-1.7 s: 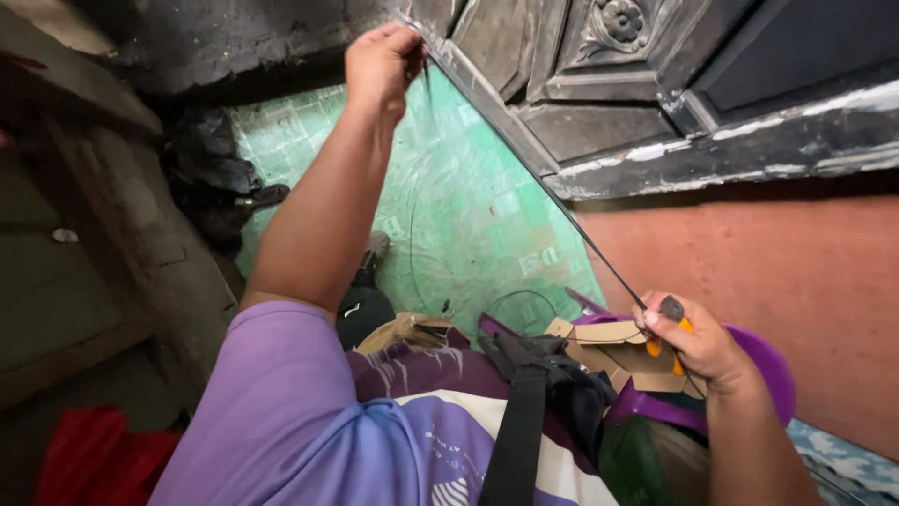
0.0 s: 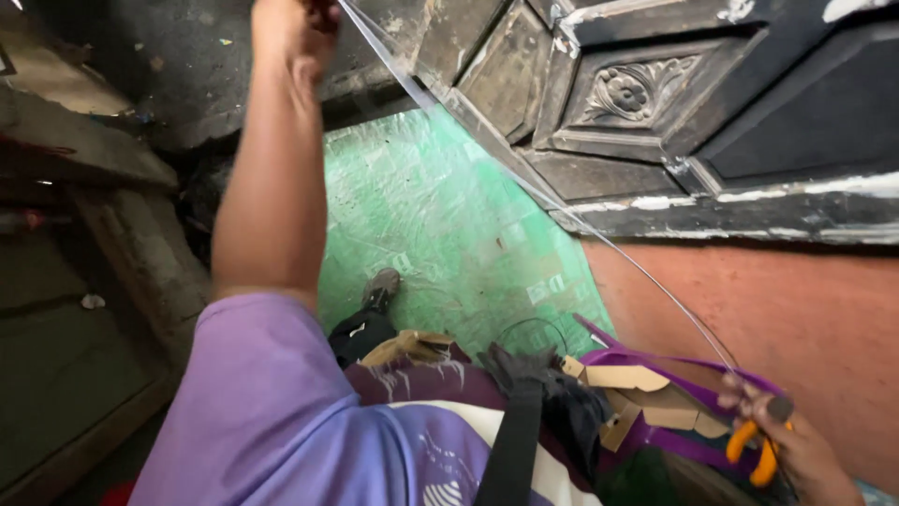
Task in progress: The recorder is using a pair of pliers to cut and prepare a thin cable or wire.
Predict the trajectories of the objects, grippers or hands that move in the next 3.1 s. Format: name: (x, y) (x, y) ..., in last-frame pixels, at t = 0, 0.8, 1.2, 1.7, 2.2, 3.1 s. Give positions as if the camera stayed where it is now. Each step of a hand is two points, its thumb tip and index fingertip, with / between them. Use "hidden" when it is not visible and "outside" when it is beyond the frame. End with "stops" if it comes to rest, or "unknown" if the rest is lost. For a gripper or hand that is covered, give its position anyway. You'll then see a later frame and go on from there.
orange-handled cutting pliers: (761, 439) (636, 466) (694, 344) (575, 312) (583, 319) (566, 317)
thin black cable: (485, 152) (519, 192) (554, 221) (579, 270) (600, 282) (639, 376)
left hand: outside (517, 188)/(531, 158) (537, 243)/(562, 215) (535, 288)/(546, 225) (555, 295)/(570, 237) (555, 311)/(578, 261)
right hand: (760, 403)/(744, 399) (593, 481)/(612, 428) (658, 374)/(659, 342) (579, 359)/(558, 306) (585, 371)/(571, 302) (557, 345)/(557, 330)

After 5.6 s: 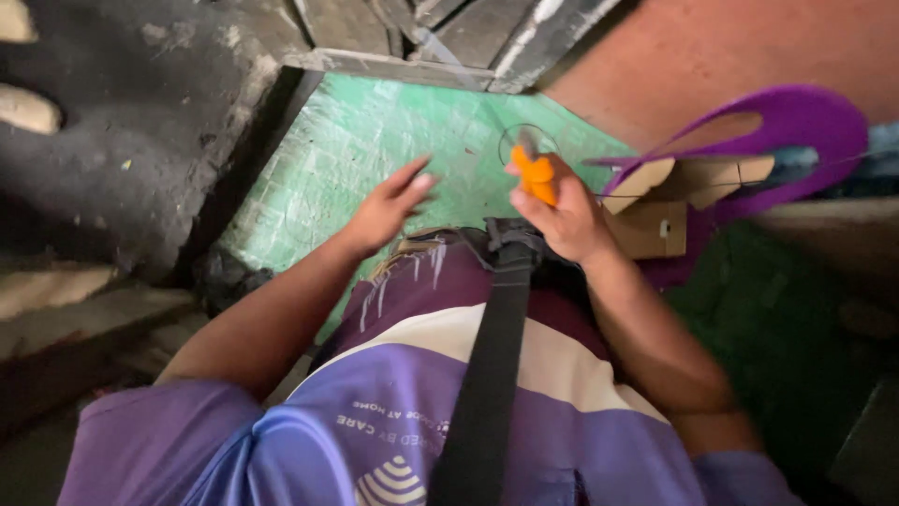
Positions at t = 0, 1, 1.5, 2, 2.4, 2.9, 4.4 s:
orange-handled cutting pliers: (534, 171) (637, 229) (830, 244) (829, 219) outside (845, 208) outside
thin black cable: (618, 195) (540, 170) (629, 178) (640, 188) (839, 199) (737, 187) (799, 205)
right hand: (514, 195)/(514, 166) (642, 247)/(651, 226) (825, 269)/(847, 242) (835, 240)/(847, 212) outside (819, 234)/(825, 194) outside

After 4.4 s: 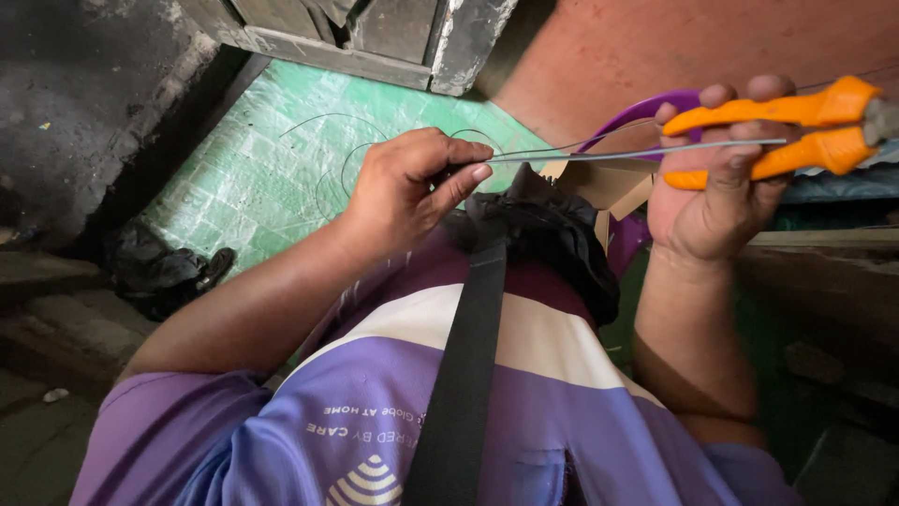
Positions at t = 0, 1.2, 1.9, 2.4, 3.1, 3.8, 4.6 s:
orange-handled cutting pliers: (808, 129) (559, 168) (550, 186) (633, 239) (640, 249) (620, 241) (613, 239)
thin black cable: (541, 156) (511, 99) (550, 125) (710, 193) (560, 147) (524, 142) (533, 143)
left hand: (485, 172)/(487, 154) (476, 142)/(487, 168) (510, 160)/(509, 166) (622, 200)/(605, 207) (570, 216)/(579, 197) (545, 219)/(557, 201) (539, 218)/(551, 201)
right hand: (726, 162)/(789, 104) (552, 212)/(543, 189) (557, 230)/(547, 190) (608, 250)/(629, 240) (657, 289)/(643, 254) (645, 293)/(617, 277) (647, 286)/(628, 272)

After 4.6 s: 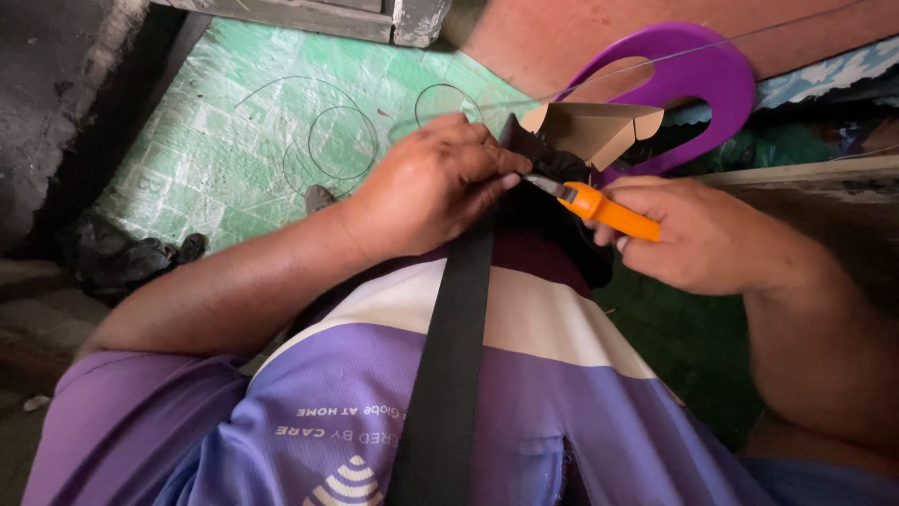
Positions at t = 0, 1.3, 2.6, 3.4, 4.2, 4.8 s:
orange-handled cutting pliers: (590, 204) (600, 200) (583, 203) (566, 211) (524, 181) (495, 169)
thin black cable: (499, 107) (515, 177) (475, 97) (479, 116) (465, 153) (445, 127)
left hand: (511, 189)/(522, 170) (505, 189)/(509, 163) (507, 200)/(510, 177) (498, 204)/(501, 182) (459, 154)/(460, 159) (445, 137)/(439, 130)
right hand: (627, 251)/(607, 237) (644, 250)/(607, 239) (624, 255)/(593, 247) (597, 249)/(589, 241) (548, 227)/(536, 175) (511, 212)/(500, 187)

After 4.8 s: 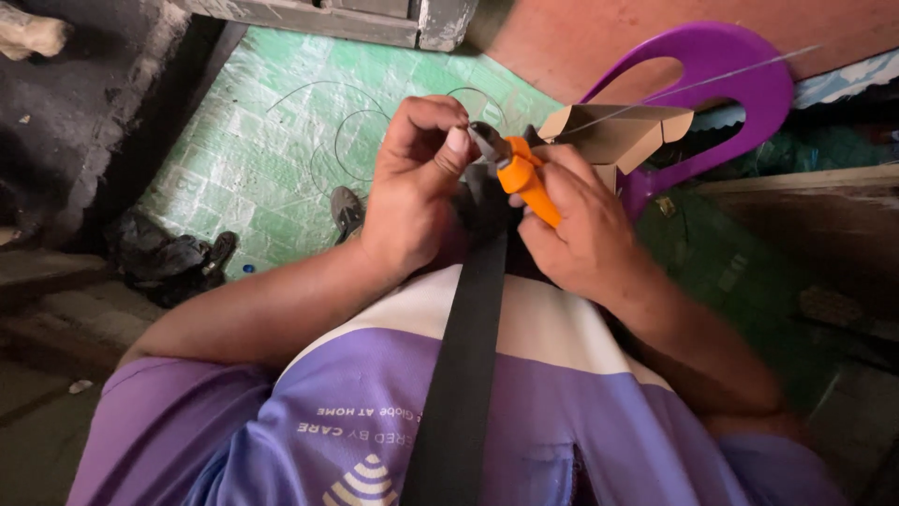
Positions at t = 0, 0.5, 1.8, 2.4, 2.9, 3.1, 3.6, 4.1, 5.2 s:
orange-handled cutting pliers: (518, 171) (547, 160) (581, 136) (684, 63) (559, 29) (533, 46) (528, 54) (535, 58) (567, 37)
thin black cable: (469, 131) (462, 88) (509, 124) (460, 106) (487, 137) (484, 140) (484, 135) (481, 130) (479, 149)
left hand: (469, 140)/(464, 133) (407, 63)/(408, 67) (481, 151)/(438, 46) (444, 126)/(418, 48) (469, 153)/(475, 108) (471, 155)/(475, 112) (469, 152)/(471, 109) (473, 142)/(493, 119) (469, 155)/(479, 149)
right hand: (534, 214)/(523, 189) (534, 202)/(529, 187) (556, 188)/(554, 167) (657, 109)/(667, 83) (531, 109)/(526, 80) (500, 140)/(498, 106) (501, 133)/(505, 120) (511, 129)/(511, 122) (579, 69)/(557, 60)

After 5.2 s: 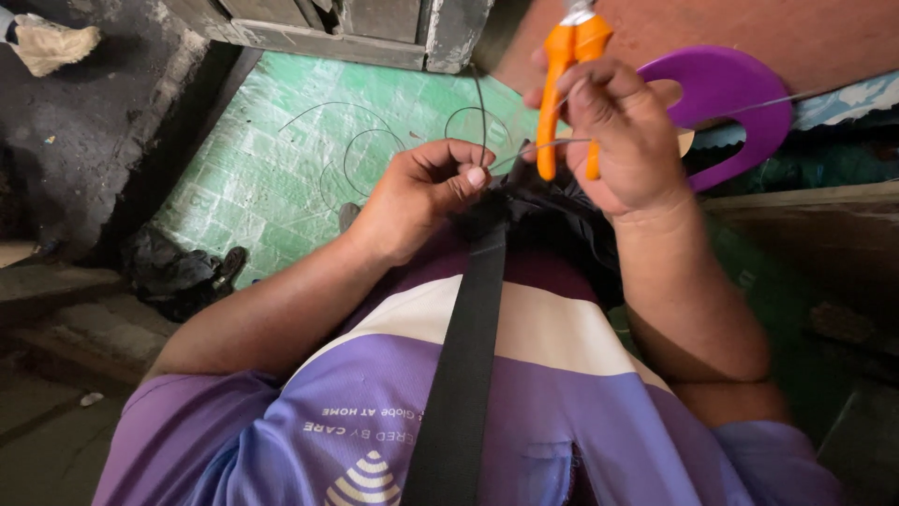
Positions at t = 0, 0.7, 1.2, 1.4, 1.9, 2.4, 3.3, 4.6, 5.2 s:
orange-handled cutting pliers: (573, 63) (621, 49) (652, 41) (650, 45) (576, 100) (572, 79) (515, 54) (539, 169) (544, 200)
thin black cable: (489, 167) (461, 130) (470, 151) (447, 135) (421, 89) (416, 70) (481, 92) (503, 181) (513, 211)
left hand: (480, 173)/(488, 167) (444, 114)/(443, 114) (459, 157)/(448, 129) (434, 129)/(424, 108) (398, 68)/(388, 53) (421, 75)/(412, 57) (456, 118)/(449, 105) (486, 172)/(471, 145) (500, 210)/(485, 182)
right hand: (585, 93)/(563, 85) (569, 120)/(571, 109) (587, 106)/(597, 76) (586, 120)/(593, 94) (507, 208)/(521, 183) (539, 137)/(538, 88) (489, 108)/(485, 107) (540, 207)/(529, 150) (535, 232)/(536, 185)

